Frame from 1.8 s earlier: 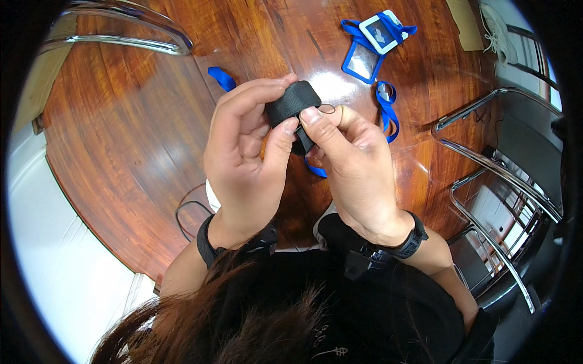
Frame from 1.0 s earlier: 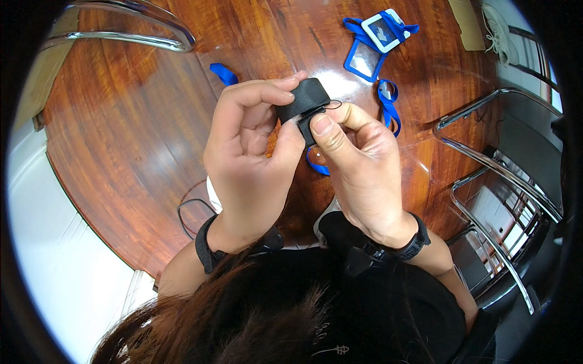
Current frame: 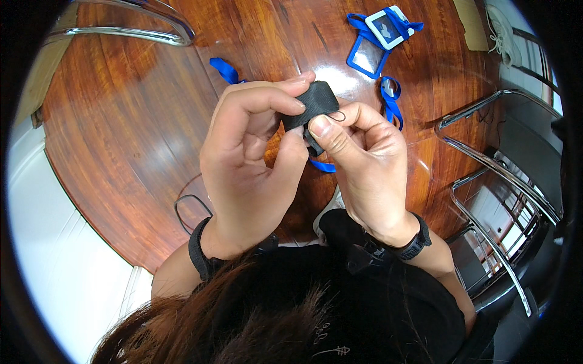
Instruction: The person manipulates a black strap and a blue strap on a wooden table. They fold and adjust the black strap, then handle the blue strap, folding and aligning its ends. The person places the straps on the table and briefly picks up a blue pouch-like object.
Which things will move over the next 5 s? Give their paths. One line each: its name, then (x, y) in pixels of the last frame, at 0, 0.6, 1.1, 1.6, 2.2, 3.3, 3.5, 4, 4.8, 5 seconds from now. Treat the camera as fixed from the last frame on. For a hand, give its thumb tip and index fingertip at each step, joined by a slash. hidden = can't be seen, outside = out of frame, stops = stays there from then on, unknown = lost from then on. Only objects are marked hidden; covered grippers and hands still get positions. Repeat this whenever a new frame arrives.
black lanyard strap: (312, 103) (317, 105) (307, 90) (299, 101) (306, 121) (302, 104) (301, 109) (298, 106) (286, 105) (283, 101)
left hand: (296, 127)/(292, 103) (304, 132)/(299, 94) (306, 126)/(293, 73) (298, 130)/(294, 85) (294, 136)/(302, 92) (294, 122)/(294, 72) (289, 120)/(287, 72) (296, 121)/(294, 87) (290, 108)/(289, 85) (287, 106)/(284, 82)
right hand: (317, 121)/(325, 120) (322, 118)/(336, 121) (310, 106)/(335, 97) (310, 125)/(313, 83) (317, 131)/(322, 91) (330, 133)/(321, 122) (347, 108)/(348, 81) (317, 117)/(315, 86) (307, 136)/(305, 113) (303, 137)/(302, 118)

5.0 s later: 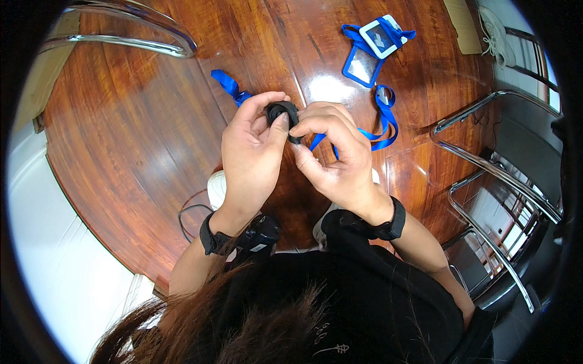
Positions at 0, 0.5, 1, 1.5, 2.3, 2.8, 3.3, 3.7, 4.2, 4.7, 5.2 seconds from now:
black lanyard strap: (282, 112) (285, 107) (255, 105) (269, 112) (318, 101) (343, 94) (391, 84) (339, 87) (304, 121) (310, 126) (315, 128)
left hand: (286, 117)/(282, 94) (262, 103)/(273, 88) (231, 92)/(274, 89) (251, 100)/(280, 94) (290, 125)/(304, 117) (288, 126)/(301, 113) (293, 144)/(299, 118) (321, 147)/(327, 89) (296, 112)/(310, 86) (315, 135)/(313, 110) (321, 137)/(326, 128)
right hand: (302, 146)/(300, 127) (307, 129)/(319, 80) (318, 113)/(315, 93) (315, 107)/(311, 93) (335, 75)/(316, 77) (385, 58)/(361, 51) (505, 73)/(482, 36) (341, 99)/(317, 87) (295, 155)/(298, 150) (328, 114)/(326, 98) (331, 130)/(330, 122)

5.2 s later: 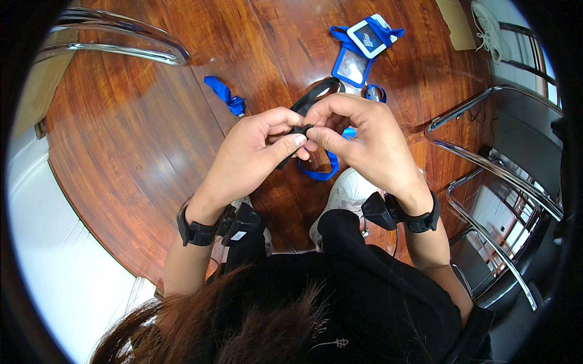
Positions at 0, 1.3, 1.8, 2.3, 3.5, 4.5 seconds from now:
black lanyard strap: (301, 129) (294, 117) (302, 136) (294, 118) (298, 125) (300, 122)
left hand: (307, 138)/(312, 129) (295, 122)/(317, 130) (299, 124)/(319, 148) (292, 123)/(312, 134) (298, 126)/(315, 145) (295, 127)/(314, 139)
right hand: (316, 131)/(315, 123) (304, 123)/(300, 109) (316, 130)/(315, 119) (313, 127)/(316, 111) (308, 129)/(304, 111) (308, 130)/(302, 113)

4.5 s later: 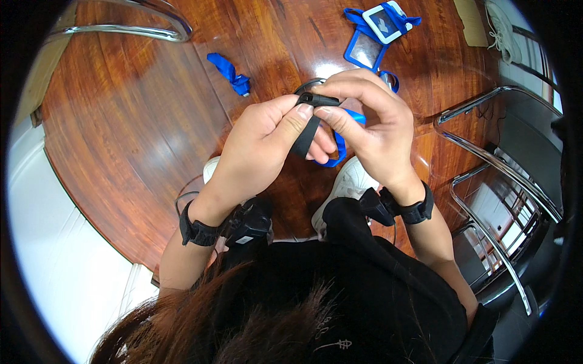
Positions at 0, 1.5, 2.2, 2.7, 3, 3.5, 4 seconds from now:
black lanyard strap: (314, 103) (319, 106) (322, 114) (297, 116) (317, 123) stops
left hand: (309, 107)/(328, 122) (308, 110)/(315, 125) (310, 116)/(318, 123) (318, 119)/(315, 128) (314, 126)/(321, 129) (314, 123)/(311, 136) (320, 129)/(316, 137)
right hand: (322, 111)/(318, 93) (320, 122)/(314, 92) (314, 143)/(304, 100) (325, 128)/(308, 107) (323, 138)/(309, 111) (327, 136)/(317, 108) (322, 135)/(314, 110)

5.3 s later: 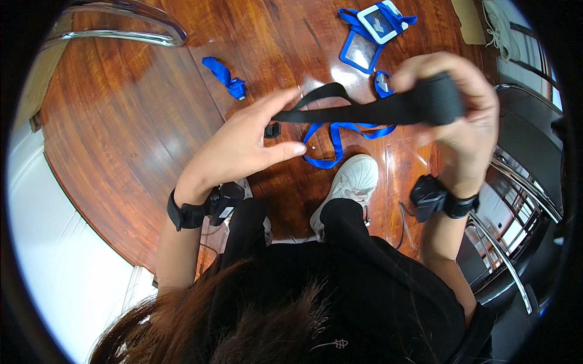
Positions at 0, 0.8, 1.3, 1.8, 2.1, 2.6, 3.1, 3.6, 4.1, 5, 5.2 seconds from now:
black lanyard strap: (419, 103) (322, 116) (318, 129) (324, 119) (291, 128) (333, 119) (295, 131) (327, 130) (296, 134) (309, 120) (331, 129)
left hand: (300, 148)/(300, 98) (320, 119)/(312, 140) (318, 135)/(311, 148) (317, 125)/(310, 143) (321, 132)/(308, 140) (320, 125)/(319, 156) (328, 137)/(317, 143) (322, 140)/(318, 152) (325, 141)/(307, 143) (326, 131)/(308, 142) (327, 132)/(319, 153)
right hand: (419, 147)/(415, 65) (331, 121)/(317, 103) (327, 150)/(310, 115) (324, 136)/(316, 106) (321, 135)/(310, 114) (320, 147)/(313, 104) (320, 134)/(307, 116) (322, 164)/(311, 121) (322, 140)/(309, 119) (320, 134)/(313, 112) (318, 159)/(309, 118)

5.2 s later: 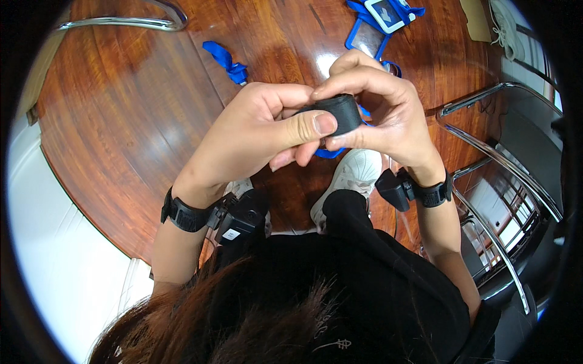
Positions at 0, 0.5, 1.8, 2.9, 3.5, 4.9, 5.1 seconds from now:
black lanyard strap: (340, 114) (326, 108) (317, 107) (332, 103) (308, 110) (281, 82) (284, 74)
left hand: (336, 115)/(326, 139) (324, 111)/(317, 131) (325, 114)/(313, 134) (317, 104)/(319, 126) (326, 114)/(315, 133) (269, 58)/(287, 54) (277, 59)/(284, 45)
right hand: (325, 146)/(317, 101) (337, 115)/(320, 94) (331, 119)/(322, 100) (327, 122)/(321, 94) (323, 121)/(323, 106) (284, 121)/(293, 107) (305, 87)/(303, 95)

